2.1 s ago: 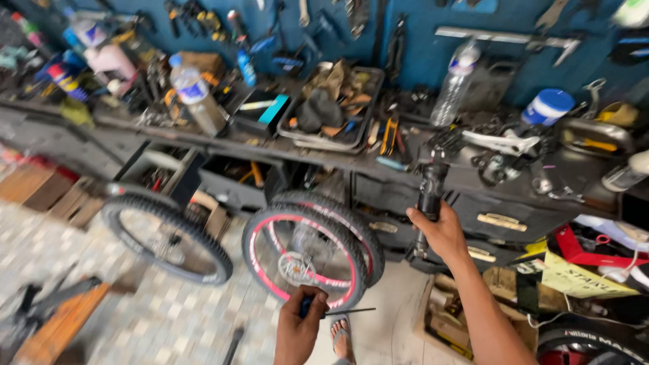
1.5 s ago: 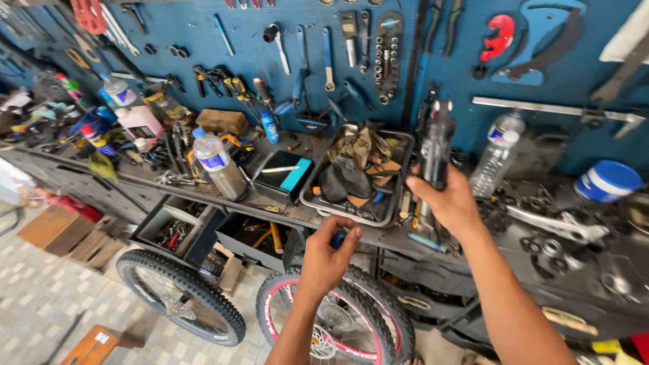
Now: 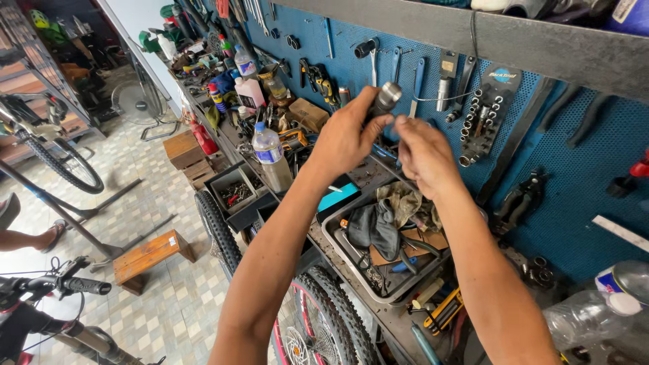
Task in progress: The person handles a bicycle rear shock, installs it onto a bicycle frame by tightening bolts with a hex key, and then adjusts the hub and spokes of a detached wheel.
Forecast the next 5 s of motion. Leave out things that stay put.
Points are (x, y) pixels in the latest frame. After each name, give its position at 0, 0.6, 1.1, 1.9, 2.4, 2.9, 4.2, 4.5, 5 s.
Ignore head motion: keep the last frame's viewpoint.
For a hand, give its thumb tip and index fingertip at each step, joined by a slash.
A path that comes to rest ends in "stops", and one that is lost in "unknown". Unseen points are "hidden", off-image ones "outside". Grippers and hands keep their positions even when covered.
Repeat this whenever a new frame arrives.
black bicycle rear shock: (379, 104) (397, 71) (400, 93) (409, 172) (409, 172) (409, 172) (409, 172) hidden hidden
left hand: (390, 118)/(378, 100) (399, 87)/(394, 64) (390, 105)/(396, 79) (426, 186)/(411, 160) (463, 317)/(460, 315) (453, 318)/(452, 313) (336, 326)/(336, 323) outside/(261, 360) outside
right hand: (405, 119)/(396, 133) (434, 98)/(420, 101) (439, 101)/(424, 105) (502, 237)/(484, 241) outside (504, 358)/(503, 345) (380, 266)/(376, 259) (326, 281)/(328, 272) outside

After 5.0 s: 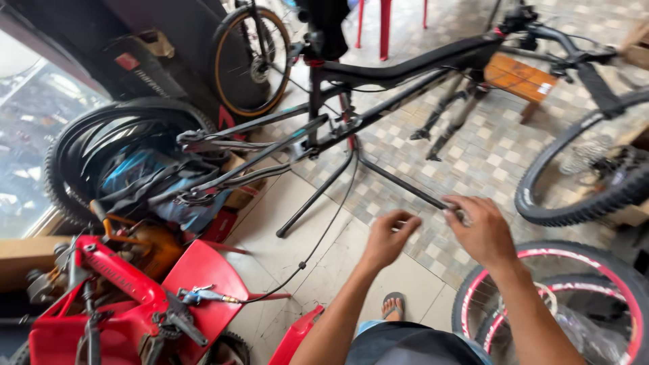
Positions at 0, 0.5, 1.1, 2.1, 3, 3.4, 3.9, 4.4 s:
left hand: (416, 222)/(415, 223) (340, 168)/(339, 164) (350, 111)/(343, 102) (353, 104)/(354, 99) (353, 102)/(354, 95) (352, 98)/(353, 92) (351, 95)/(350, 89) (350, 91)/(345, 82)
right hand: (447, 213)/(444, 197) (356, 147)/(353, 140) (352, 89)/(349, 94) (366, 109)/(363, 110) (336, 69)/(354, 70) (325, 63)/(338, 69) (304, 38)/(290, 26) (293, 36)/(287, 27)

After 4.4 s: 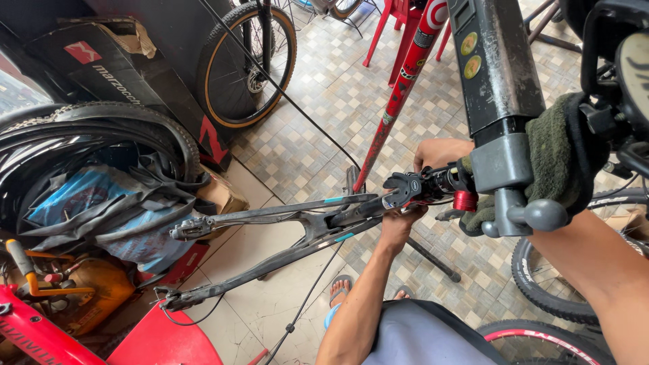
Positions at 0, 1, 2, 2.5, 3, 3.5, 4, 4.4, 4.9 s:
black suspension rocker link: hidden (424, 232) outside outside outside outside outside outside outside
left hand: (426, 209)/(419, 194) (442, 243)/(426, 233) outside outside outside outside outside outside outside
right hand: (427, 203)/(409, 175) (508, 217)/(509, 218) outside outside outside outside outside outside outside

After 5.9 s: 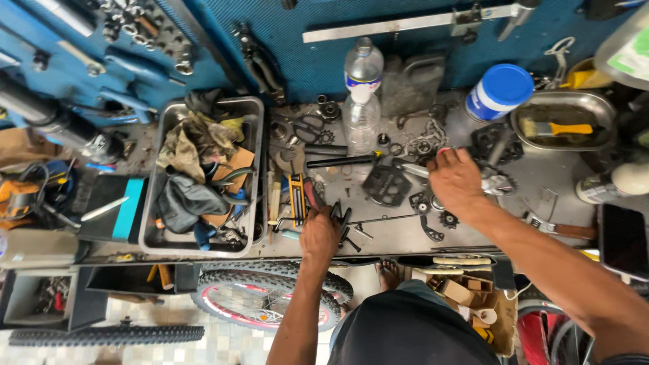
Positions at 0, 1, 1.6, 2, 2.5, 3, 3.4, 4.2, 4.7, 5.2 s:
left hand: (333, 220)/(330, 212) (266, 279)/(264, 292) outside outside outside outside outside outside outside outside
right hand: (436, 173)/(437, 167) (287, 236)/(291, 218) outside outside outside outside outside outside outside outside

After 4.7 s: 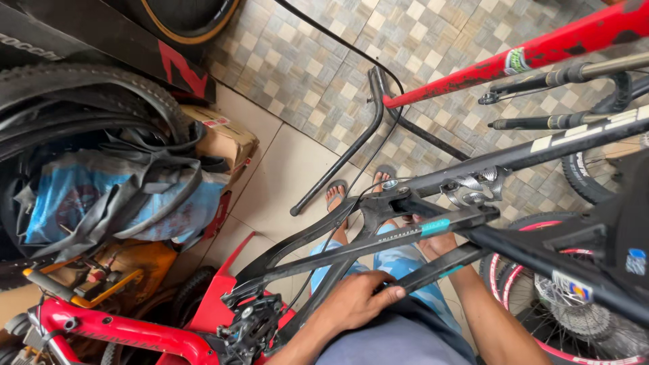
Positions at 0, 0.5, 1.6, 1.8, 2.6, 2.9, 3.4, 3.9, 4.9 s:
black bicycle frame with teal accents: (451, 223) (457, 229) (458, 227) (458, 224) (464, 222) (456, 225) (481, 233) (464, 238) (495, 262)
left hand: (403, 292)/(395, 287) (428, 271)/(416, 290) (425, 273)/(409, 288) (428, 273)/(412, 290) (433, 273)/(416, 289) (428, 276)/(413, 289) (420, 308)/(398, 286) (403, 301)/(389, 297) (407, 326)/(387, 338)
right hand: (420, 217)/(414, 213) (423, 216)/(410, 215) (413, 216)/(406, 222) (413, 219)/(410, 223) (420, 226)/(414, 219) (419, 219)/(409, 219) (414, 209)/(411, 208) (411, 228)/(413, 213) (411, 222)/(418, 218)

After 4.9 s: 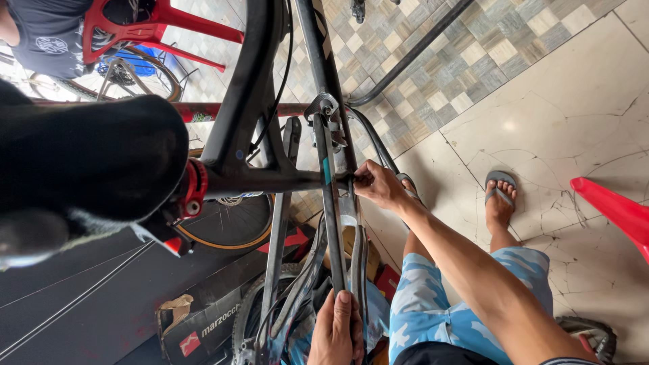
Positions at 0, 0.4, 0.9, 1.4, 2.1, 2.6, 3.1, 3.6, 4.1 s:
black bicycle frame with teal accents: (319, 180) (322, 172) (318, 173) (318, 190) (360, 63) stops
left hand: (342, 289)/(356, 308) (340, 282)/(355, 303) (343, 285)/(358, 302) (354, 298)/(364, 312) (476, 213)/(462, 188) unknown
right hand: (354, 188)/(358, 177) (352, 187)/(361, 178) (355, 185)/(357, 176) (395, 178)/(396, 154) outside unknown

